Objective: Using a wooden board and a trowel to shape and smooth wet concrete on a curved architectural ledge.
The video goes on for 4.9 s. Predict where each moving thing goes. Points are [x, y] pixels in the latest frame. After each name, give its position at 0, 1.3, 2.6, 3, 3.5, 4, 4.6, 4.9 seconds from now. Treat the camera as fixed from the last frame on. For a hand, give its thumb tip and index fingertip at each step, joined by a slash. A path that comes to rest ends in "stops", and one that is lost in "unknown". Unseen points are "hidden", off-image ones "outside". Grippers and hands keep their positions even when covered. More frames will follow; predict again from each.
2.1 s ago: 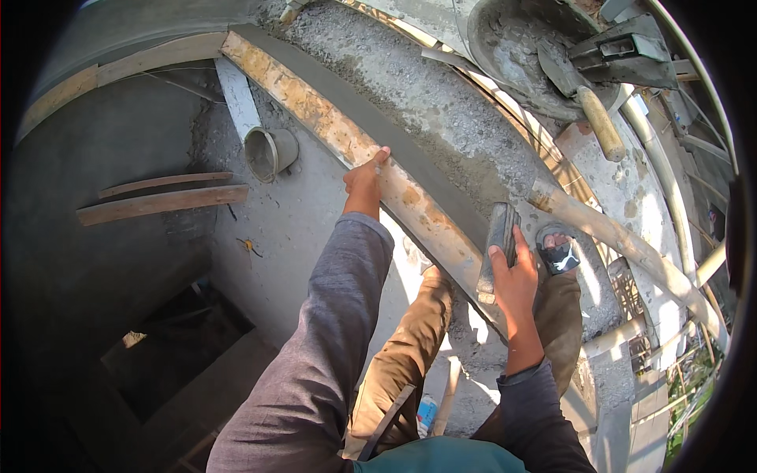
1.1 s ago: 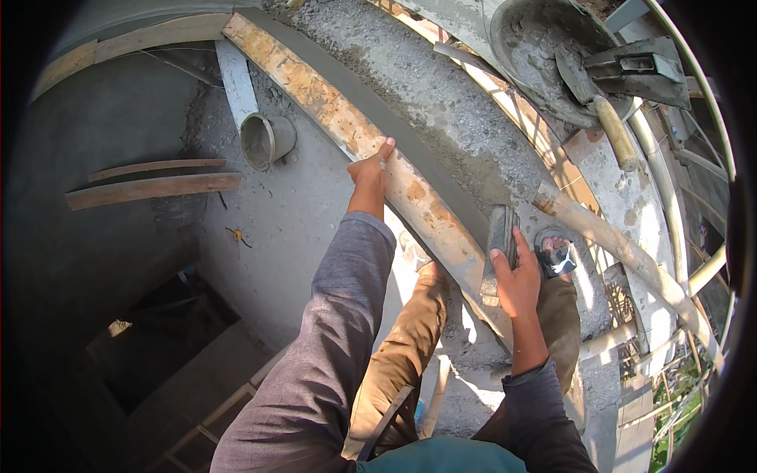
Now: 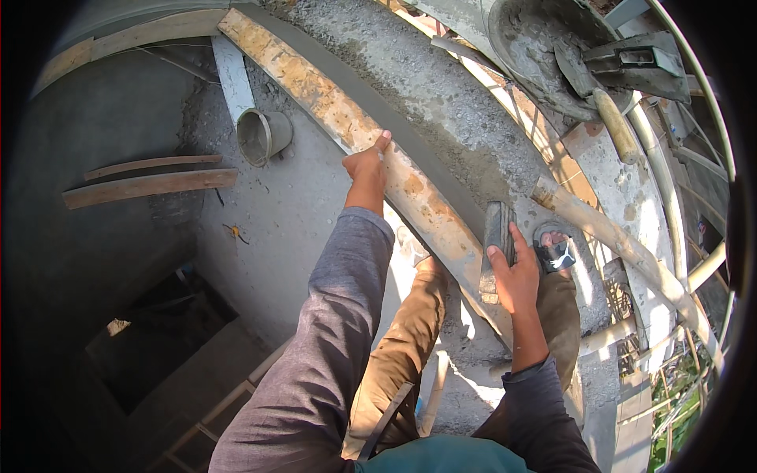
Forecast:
long cement-stained wooden board: [368, 143] [361, 152] [349, 252] [342, 230] [384, 191] [385, 175] [254, 266] [153, 290]
rectangular plastering float: [496, 250] [498, 247] [597, 363] [521, 281] [519, 269] [527, 268] [634, 371] [628, 450]
left hand: [389, 134]/[363, 153] [379, 149]/[361, 160] [349, 265]/[351, 239] [323, 226]/[344, 205] [385, 165]/[359, 187] [389, 150]/[359, 179] [223, 245]/[239, 244] [124, 283]/[142, 270]
right hand: [492, 252]/[513, 228] [493, 250]/[514, 225] [604, 317]/[593, 263] [546, 270]/[540, 235] [533, 268]/[532, 242] [533, 270]/[529, 243] [661, 313]/[641, 281] [687, 353]/[661, 326]

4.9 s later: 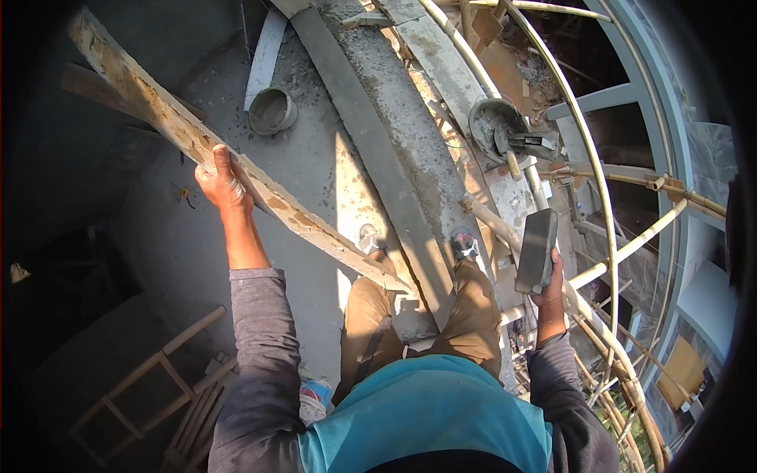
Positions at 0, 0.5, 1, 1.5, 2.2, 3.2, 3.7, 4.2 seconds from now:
long cement-stained wooden board: [231, 168] [148, 166] [93, 246] [126, 300] [130, 198] [130, 233] [143, 191] [158, 182]
rectangular plastering float: [536, 251] [531, 335] [531, 246] [481, 341] [419, 288] [275, 114] stops
left hand: [217, 146]/[213, 152] [136, 177]/[150, 158] [84, 241]/[96, 232] [108, 296]/[117, 289] [139, 183]/[138, 192] [115, 236]/[123, 232] [129, 191]/[136, 183] [123, 175]/[127, 180]
right hand: [554, 249]/[537, 245] [547, 343]/[532, 332] [543, 274]/[520, 257] [485, 370]/[473, 353] [395, 311]/[384, 293] [243, 104]/[276, 95] [358, 198]/[385, 202] [474, 199]/[496, 194]

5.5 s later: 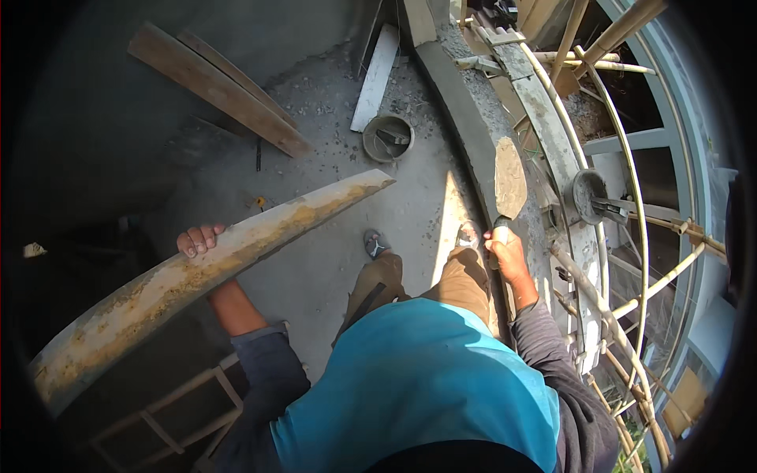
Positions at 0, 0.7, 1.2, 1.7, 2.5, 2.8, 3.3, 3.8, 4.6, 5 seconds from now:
long cement-stained wooden board: [225, 254] [185, 239] [179, 268] [210, 294] [195, 343] [196, 332] [198, 326] [199, 343] [212, 264] [219, 278]
pointed trowel with wooden handle: [506, 201] [336, 184] [409, 206] [285, 260] [305, 259] [261, 264] [336, 265] [323, 286] [516, 265] [613, 240]
left hand: [187, 261]/[197, 256] [156, 241]/[164, 239] [169, 255]/[172, 253] [196, 278]/[210, 284] [166, 347]/[181, 339] [175, 327]/[189, 316] [170, 329]/[185, 317] [163, 333]/[186, 335] [150, 283]/[174, 284] [159, 299]/[184, 295]
right hand: [496, 241]/[495, 234] [333, 236]/[345, 230] [392, 256]/[402, 245] [326, 316]/[335, 295] [357, 298]/[354, 268] [321, 290]/[302, 266] [396, 305]/[371, 274] [381, 307]/[352, 288] [492, 305]/[506, 290] [588, 263]/[604, 265]

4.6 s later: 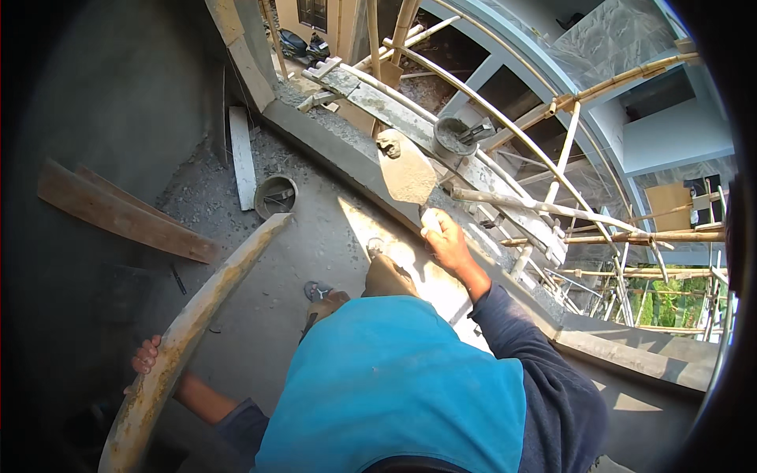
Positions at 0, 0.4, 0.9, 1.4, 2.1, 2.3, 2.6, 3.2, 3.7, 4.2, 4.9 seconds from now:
long cement-stained wooden board: [177, 343] [190, 357] [208, 361] [223, 367] [207, 462] outside outside outside outside outside outside
pointed trowel with wooden handle: [414, 186] [482, 139] [467, 153] [449, 177] [232, 391] [231, 381] [246, 347] [263, 413] [238, 308] [248, 419] [246, 289]
left hand: [128, 389]/[150, 376] [143, 400]/[164, 382] [153, 393]/[182, 367] [155, 391]/[193, 361] outside/[190, 454] outside outside outside unknown
right hand: [424, 231]/[426, 215] [480, 168]/[493, 160] [475, 169]/[480, 162] [457, 190]/[458, 191] [262, 390]/[262, 374] [260, 385]/[263, 369] [273, 343]/[276, 327] [297, 390]/[279, 381] [273, 305]/[265, 291] [285, 390]/[259, 386] [281, 306]/[278, 287]

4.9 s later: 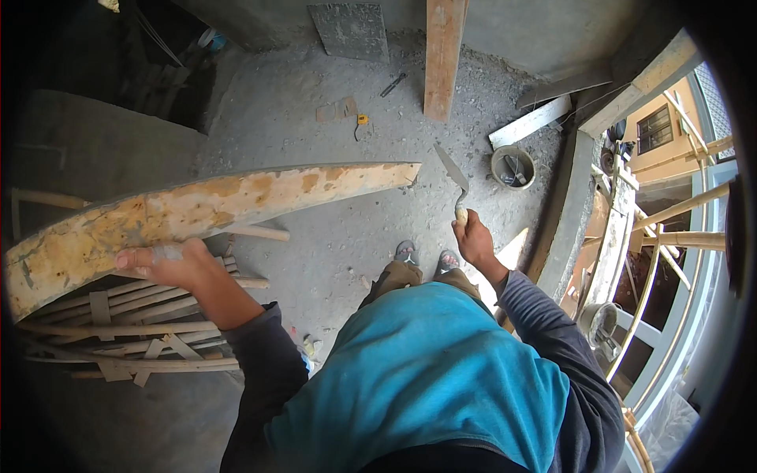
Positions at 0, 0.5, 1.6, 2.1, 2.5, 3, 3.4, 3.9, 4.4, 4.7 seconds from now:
long cement-stained wooden board: [183, 213] [218, 235] [223, 235] [219, 241] [192, 247] [186, 189] [188, 131] [177, 82] [278, 20] outside
pointed trowel with wooden handle: [457, 180] [482, 181] [412, 214] [523, 169] [494, 172] [331, 180] [446, 188] [440, 207] [417, 135] [425, 108]
left hand: [113, 269]/[109, 235] [86, 316]/[99, 285] [101, 301]/[109, 261] [87, 321]/[100, 289] [113, 317]/[120, 281] [191, 228]/[197, 192] [147, 160]/[170, 143] unknown
right hand: [454, 221]/[467, 212] [476, 217]/[488, 209] [447, 259]/[445, 233] [530, 196]/[536, 184] [500, 216]/[511, 206] [357, 246]/[359, 205] [464, 222]/[469, 201] [478, 191]/[473, 179] [462, 145]/[463, 123] [479, 115]/[478, 92]

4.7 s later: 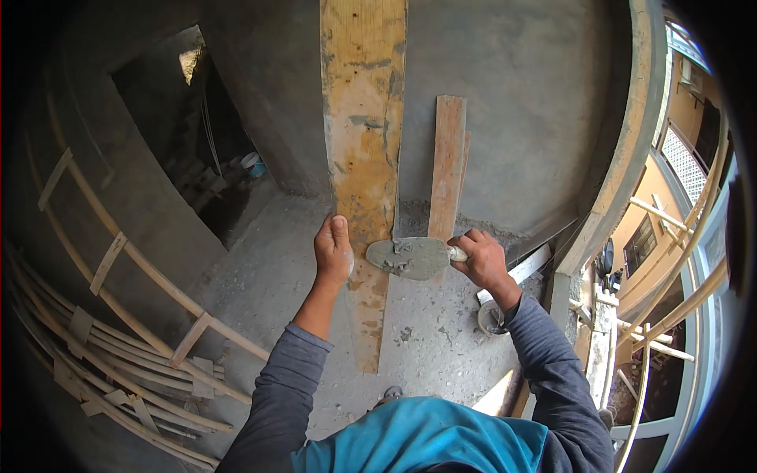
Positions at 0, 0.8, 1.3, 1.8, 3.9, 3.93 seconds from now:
long cement-stained wooden board: [362, 160] [354, 210] [359, 234] [368, 263] [272, 267] [266, 266]
pointed trowel with wooden handle: [420, 257] [506, 131] [379, 294] [454, 135] [256, 295] [252, 294]
left hand: [338, 215]/[347, 228] [308, 302]/[310, 318] [324, 309]/[336, 323] [320, 340]/[328, 356] [268, 321]/[261, 313] [264, 319]/[258, 311]
right hand: [454, 261]/[453, 245] [491, 176]/[506, 171] [408, 307]/[412, 283] [462, 177]/[476, 169] [262, 343]/[276, 324] [257, 341]/[270, 322]

